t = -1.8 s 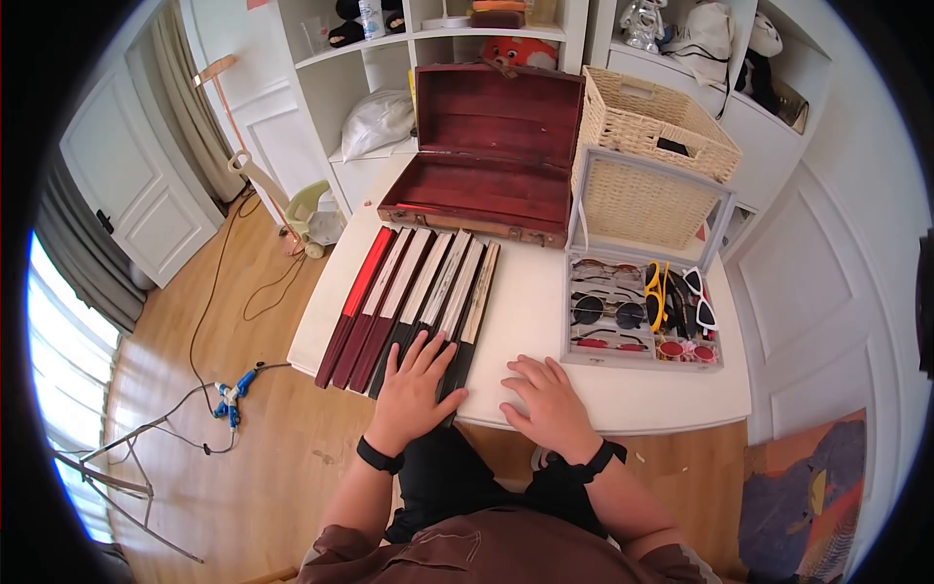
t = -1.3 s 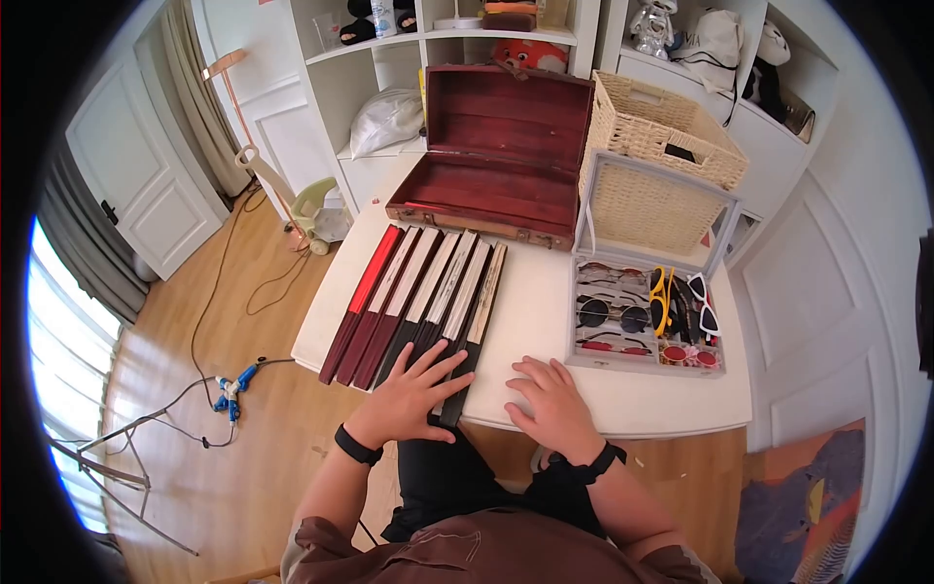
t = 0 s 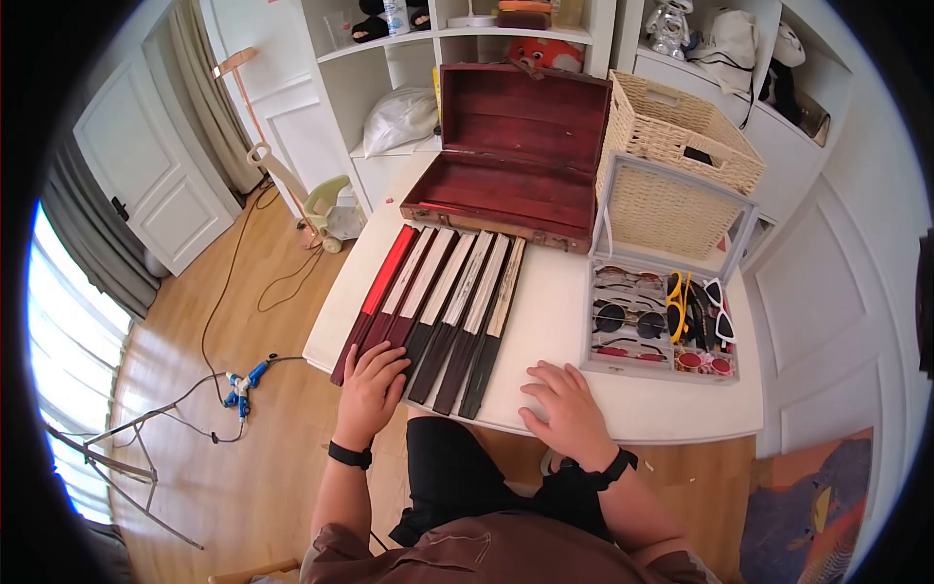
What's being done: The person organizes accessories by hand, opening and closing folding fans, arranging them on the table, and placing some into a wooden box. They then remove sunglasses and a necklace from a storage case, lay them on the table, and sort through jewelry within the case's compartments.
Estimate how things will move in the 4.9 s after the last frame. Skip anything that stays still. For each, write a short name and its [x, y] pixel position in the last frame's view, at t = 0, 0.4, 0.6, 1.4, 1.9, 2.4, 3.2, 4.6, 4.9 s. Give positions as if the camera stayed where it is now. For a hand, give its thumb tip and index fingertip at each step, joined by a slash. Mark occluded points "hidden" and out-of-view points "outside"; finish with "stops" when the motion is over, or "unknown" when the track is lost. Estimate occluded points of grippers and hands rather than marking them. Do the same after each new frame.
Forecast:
red folding fan with maroon ribs: [372, 302] [372, 302] [372, 302] [372, 302] [372, 302] [372, 302] [374, 298] [366, 298] [348, 304]
left hand: [399, 376]/[405, 362] [407, 377]/[410, 357] [396, 376]/[396, 358] [367, 376]/[371, 360] [364, 374]/[351, 348] [371, 366]/[358, 339] [359, 361]/[367, 340] [347, 340]/[339, 338] [331, 377]/[338, 383]

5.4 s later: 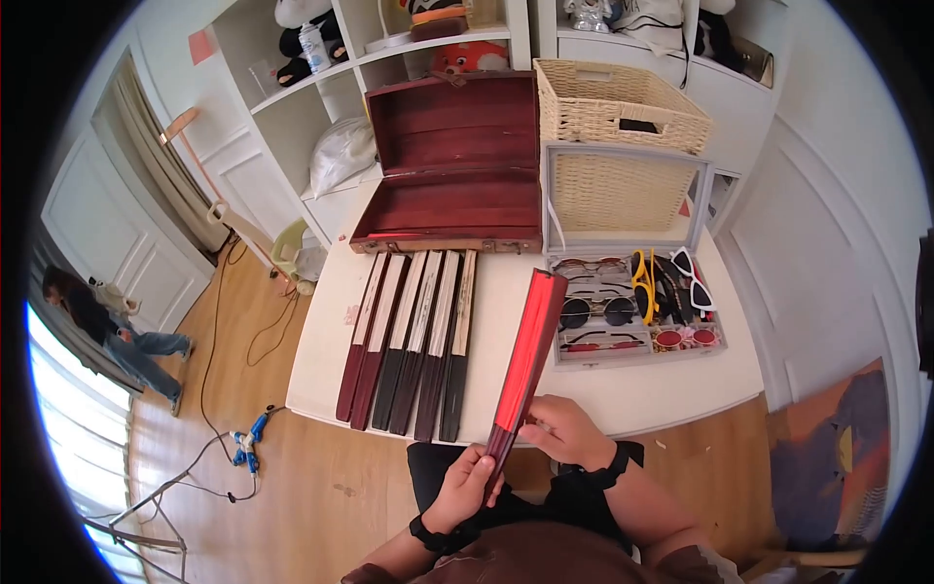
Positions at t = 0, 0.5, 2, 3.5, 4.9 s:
red folding fan with maroon ribs: [521, 380] [535, 388] [428, 456] [434, 454] [432, 447]
left hand: [488, 456]/[497, 462] [505, 463]/[505, 464] [386, 452]/[412, 422] [358, 419]/[391, 407] [418, 449]/[435, 423]
right hand: [520, 431]/[514, 417] [516, 436]/[517, 426] [525, 501]/[520, 494] [526, 508]/[515, 493] [523, 495]/[515, 491]

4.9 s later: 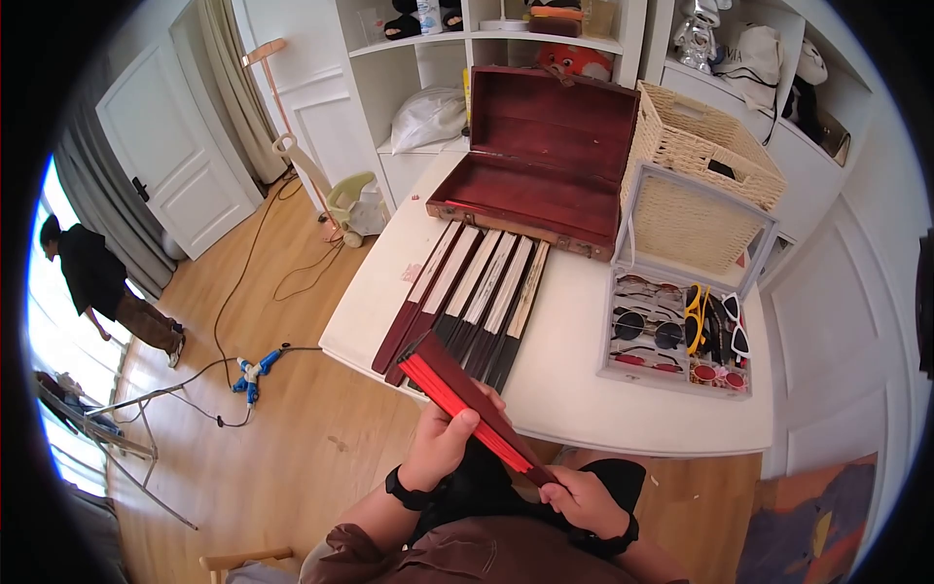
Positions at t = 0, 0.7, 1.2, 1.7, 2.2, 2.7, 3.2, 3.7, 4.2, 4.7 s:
red folding fan with maroon ribs: [479, 416] [480, 426] [481, 417] [344, 311] [517, 174] [523, 195] [520, 207] [505, 146] [487, 132] [505, 161]
left hand: [470, 413]/[488, 393] [435, 417]/[458, 388] [530, 472]/[541, 444] [389, 311]/[402, 305] [496, 188]/[491, 174] [513, 210]/[507, 199] [511, 217]/[507, 205] [498, 158]/[491, 150] [507, 132]/[501, 141] [518, 164]/[476, 144]
right hand: [543, 486]/[534, 481] [551, 484]/[547, 462] [549, 491]/[537, 478] [627, 414]/[622, 413] [629, 415]/[628, 416] stops

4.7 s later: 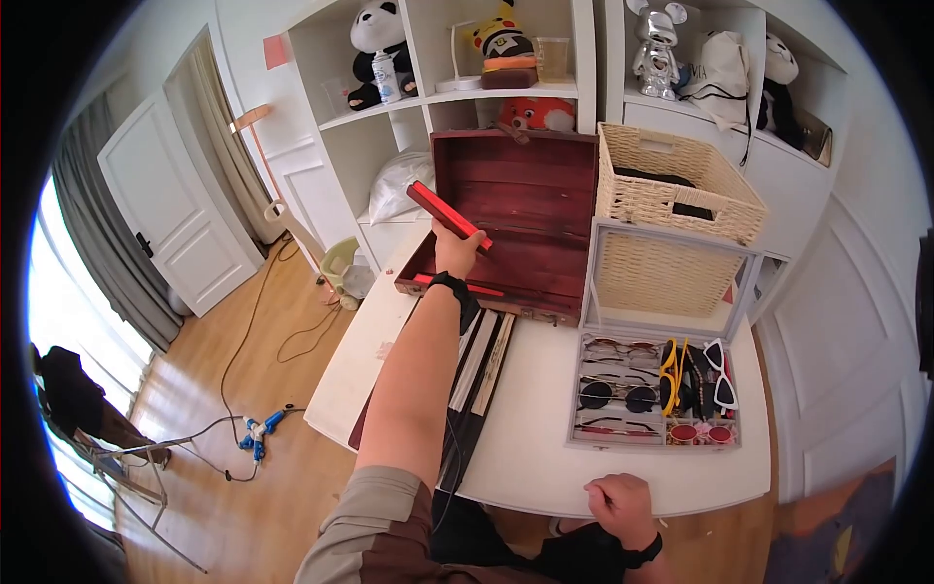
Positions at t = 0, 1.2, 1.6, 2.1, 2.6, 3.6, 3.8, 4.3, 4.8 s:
red folding fan with maroon ribs: [467, 231] [498, 272] [500, 278] [491, 287] [501, 291] stops
left hand: [480, 233]/[438, 217] [490, 265]/[484, 256] [483, 278]/[486, 265] [484, 278]/[474, 272] [480, 289]/[482, 279] [479, 281]/[486, 275] [481, 282]/[487, 275] [483, 283]/[483, 276] [473, 281]/[475, 268]

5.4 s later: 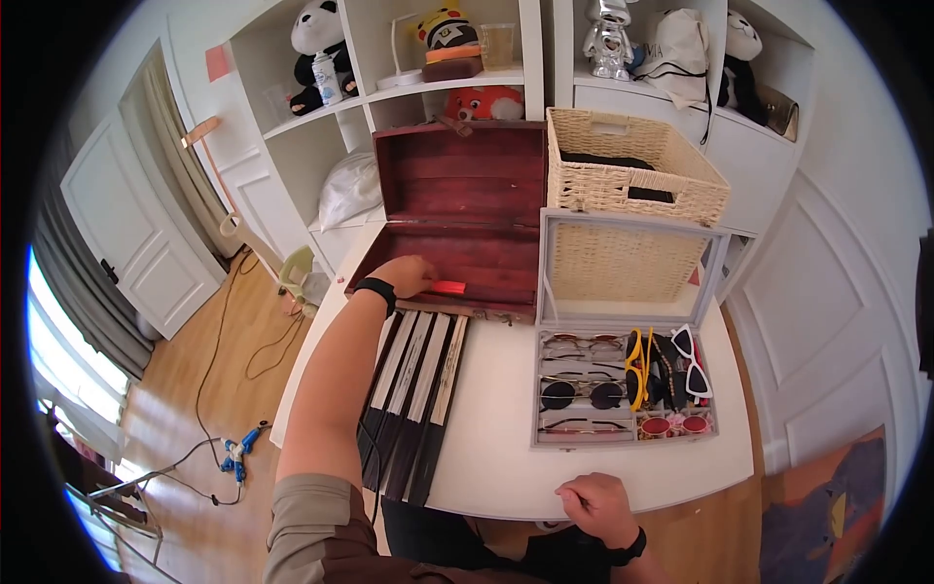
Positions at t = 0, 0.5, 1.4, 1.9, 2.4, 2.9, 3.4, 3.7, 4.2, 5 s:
white folding fan with maroon ribs: hidden [353, 375] [353, 375] [353, 375] [353, 375] [353, 375] [353, 375] [347, 384] [320, 388] [324, 407]
left hand: [427, 287]/[432, 280] [376, 272]/[381, 267] [393, 281]/[395, 277] [394, 283]/[390, 276] [447, 297]/[441, 291] [422, 300]/[415, 283] [351, 382]/[343, 365] [354, 379]/[345, 359] [324, 392]/[324, 357] [320, 393]/[331, 390]

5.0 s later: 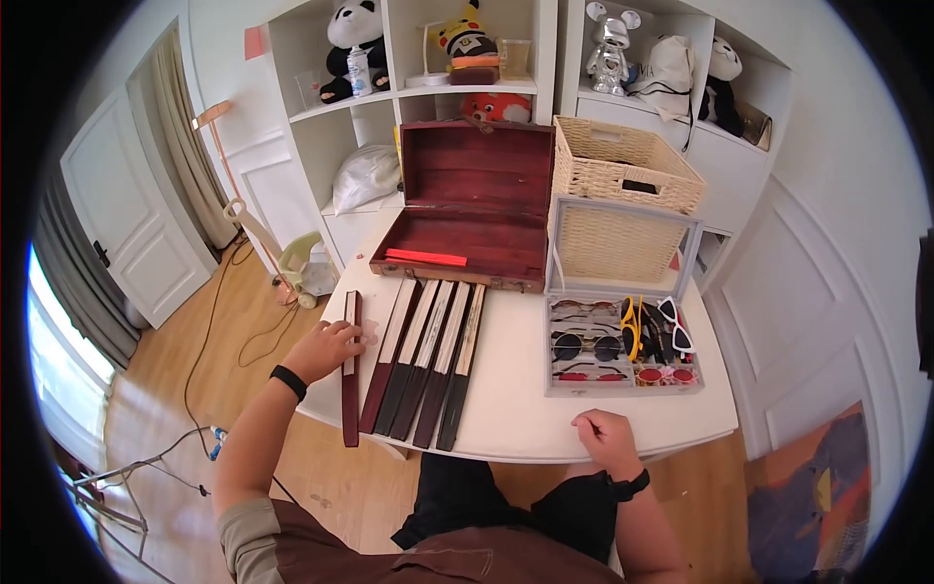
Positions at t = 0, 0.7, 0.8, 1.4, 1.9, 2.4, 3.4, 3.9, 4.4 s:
white folding fan with maroon ribs: [350, 365] [378, 272] [425, 253] [465, 247] [468, 254] [459, 251] stops
white folding fan with maroon ribs: [387, 352] [387, 352] [387, 352] [387, 352] [387, 352] [387, 352] [379, 351] [357, 303] [451, 226]
left hand: [347, 351]/[358, 348] [360, 281]/[369, 256] [401, 262]/[409, 240] [450, 253]/[452, 241] [449, 249]/[458, 242] [437, 250]/[442, 240] [401, 325]/[393, 283] [354, 254]/[367, 242] [432, 195]/[430, 193]

